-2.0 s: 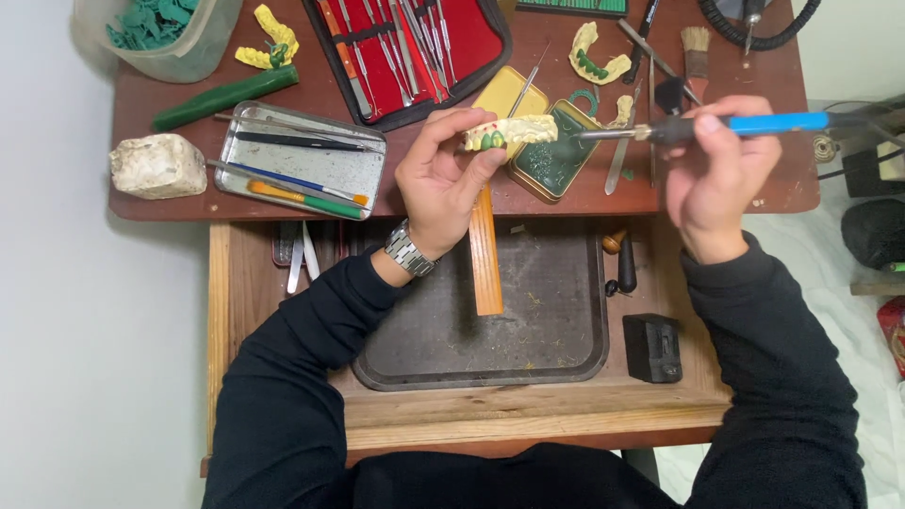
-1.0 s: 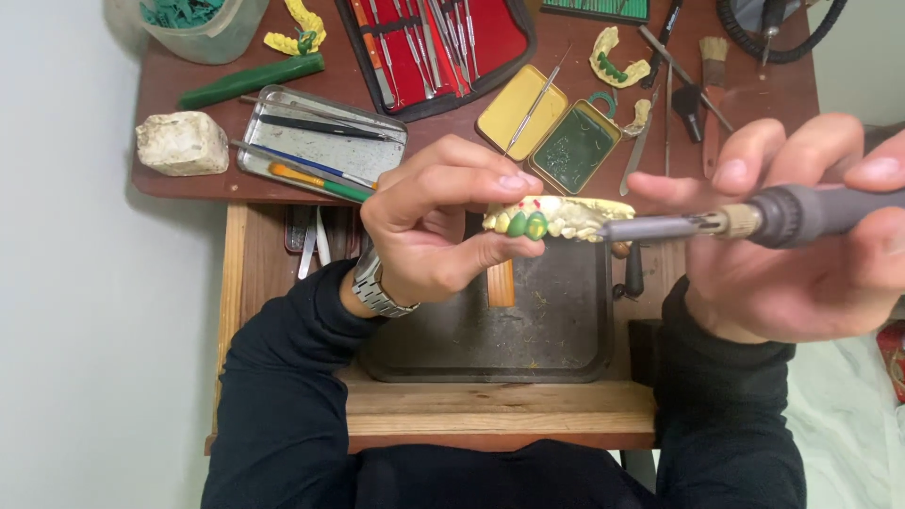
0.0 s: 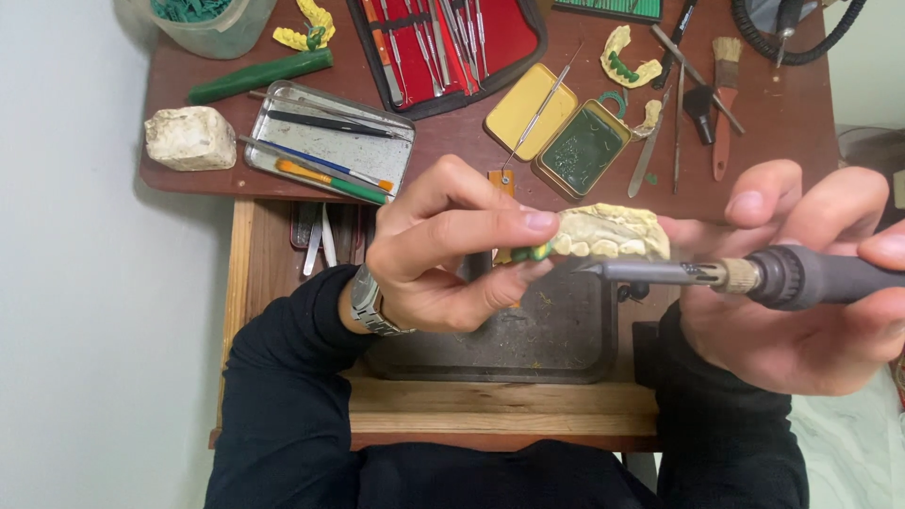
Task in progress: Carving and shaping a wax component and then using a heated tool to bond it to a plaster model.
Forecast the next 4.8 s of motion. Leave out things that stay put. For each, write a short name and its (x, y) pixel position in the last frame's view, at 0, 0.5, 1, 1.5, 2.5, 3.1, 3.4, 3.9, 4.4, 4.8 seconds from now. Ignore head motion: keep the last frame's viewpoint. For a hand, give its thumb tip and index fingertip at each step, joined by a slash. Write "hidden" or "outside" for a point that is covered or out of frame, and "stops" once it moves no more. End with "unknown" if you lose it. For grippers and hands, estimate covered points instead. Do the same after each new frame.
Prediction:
yellow plaster dental model with green wax teeth: (594, 236) (598, 249) (602, 258) (603, 261) (603, 264) (602, 263) (603, 262) (602, 262) (597, 280) (577, 296)
soldering iron with blue and grey handle: (795, 277) (790, 280) (791, 286) (790, 288) (793, 292) (791, 293) (794, 296) (800, 300) (872, 301) (882, 243)
left hand: (541, 267)/(536, 224) (542, 284)/(537, 244) (549, 288)/(542, 257) (547, 292)/(544, 261) (543, 299)/(543, 266) (544, 299)/(542, 265) (544, 299)/(542, 265) (543, 297)/(539, 263) (548, 278)/(542, 239) (541, 271)/(551, 231)
right hand: (889, 306)/(882, 253) (884, 313)/(879, 258) (883, 320)/(880, 266) (890, 321)/(880, 270) (892, 320)/(883, 270) (894, 324)/(877, 277) (895, 330)/(887, 280) (901, 337)/(885, 285) (888, 343)/outside outside

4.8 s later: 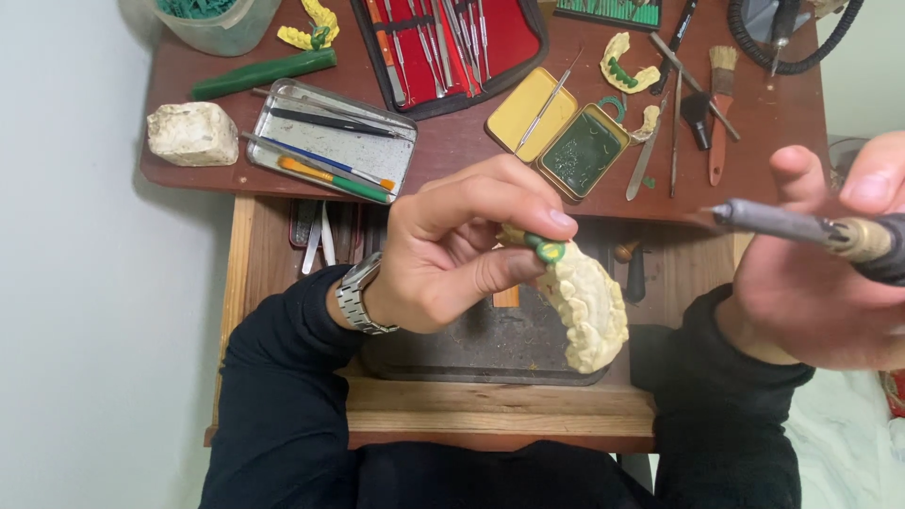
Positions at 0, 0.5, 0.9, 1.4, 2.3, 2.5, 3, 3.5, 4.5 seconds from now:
yellow plaster dental model with green wax teeth: (580, 294) (535, 237) (530, 229) (539, 229) (544, 217) (544, 213) (548, 281) (548, 302) (556, 315)
soldering iron with blue and grey handle: (877, 243) (778, 99) (687, 91) (677, 93) (676, 92) (718, 85) (795, 234) (787, 262) (789, 269)
left hand: (543, 269)/(555, 229) (508, 201)/(527, 174) (500, 189)/(521, 160) (511, 193)/(528, 159) (517, 186)/(537, 156) (517, 187)/(535, 159) (535, 240)/(561, 224) (537, 258)/(563, 250) (543, 281)/(563, 255)
right hand: outside/(902, 227) (812, 90)/(831, 67) (676, 94)/(691, 78) (663, 95)/(676, 81) (662, 91)/(675, 79) (715, 72)/(732, 64) (870, 245)/(854, 199) (875, 281)/(862, 243) (871, 289)/(860, 248)

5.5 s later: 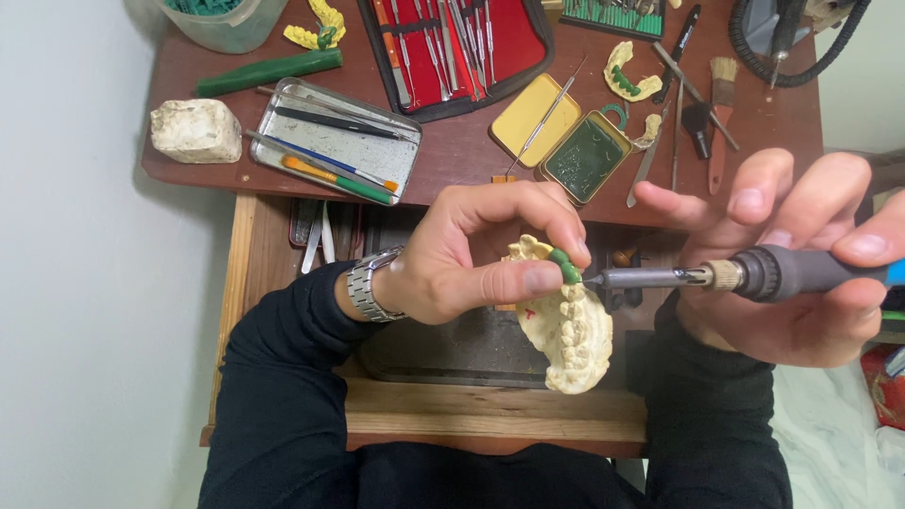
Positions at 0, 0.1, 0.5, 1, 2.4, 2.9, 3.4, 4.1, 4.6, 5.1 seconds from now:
yellow plaster dental model with green wax teeth: (564, 317) (564, 317) (561, 317) (570, 313) (525, 276) (520, 279) (539, 266) (528, 281) (538, 283) (565, 289)
soldering iron with blue and grey handle: (786, 273) (786, 273) (795, 279) (875, 243) (843, 88) (836, 103) (837, 102) (829, 100) stops
left hand: (549, 284)/(570, 258) (550, 284)/(568, 258) (547, 282)/(568, 260) (545, 287)/(571, 255) (532, 245)/(567, 190) (528, 263)/(574, 204) (519, 273)/(513, 246) (508, 348)/(487, 350) (518, 297)/(476, 284) (513, 269)/(466, 239)
right hand: (861, 297)/(861, 256) (865, 299)/(858, 254) (882, 305)/(869, 258) outside/(875, 236) (885, 119)/(886, 61) (880, 135)/(877, 76) (878, 130)/(862, 82) (873, 123)/(851, 75) stops

